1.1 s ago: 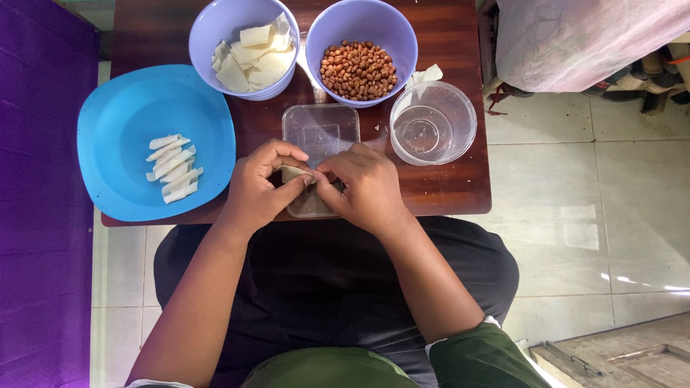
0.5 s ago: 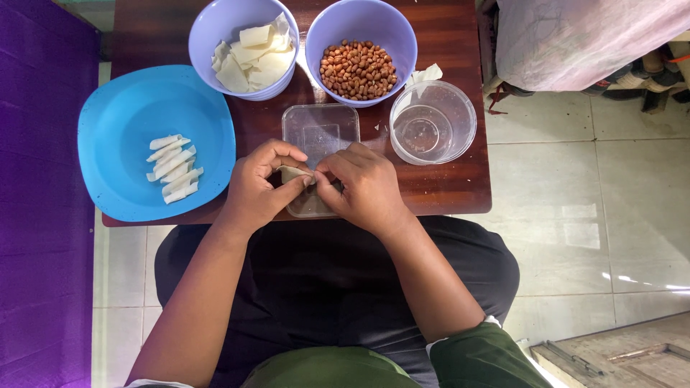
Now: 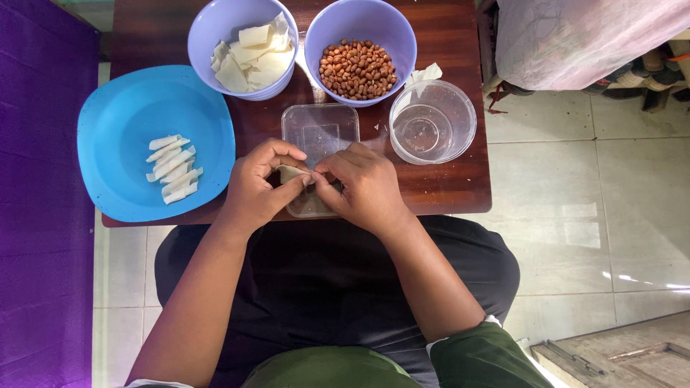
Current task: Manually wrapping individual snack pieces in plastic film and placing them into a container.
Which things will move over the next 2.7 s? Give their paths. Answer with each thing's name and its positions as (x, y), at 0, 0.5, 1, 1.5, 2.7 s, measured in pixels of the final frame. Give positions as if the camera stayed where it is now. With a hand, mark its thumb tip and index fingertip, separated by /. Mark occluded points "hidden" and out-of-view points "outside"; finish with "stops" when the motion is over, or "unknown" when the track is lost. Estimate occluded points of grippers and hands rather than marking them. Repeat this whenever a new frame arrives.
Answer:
left hand: (306, 182)/(303, 162) (305, 181)/(292, 166) (304, 180)/(289, 164) (306, 182)/(290, 170) (304, 183)/(289, 171)

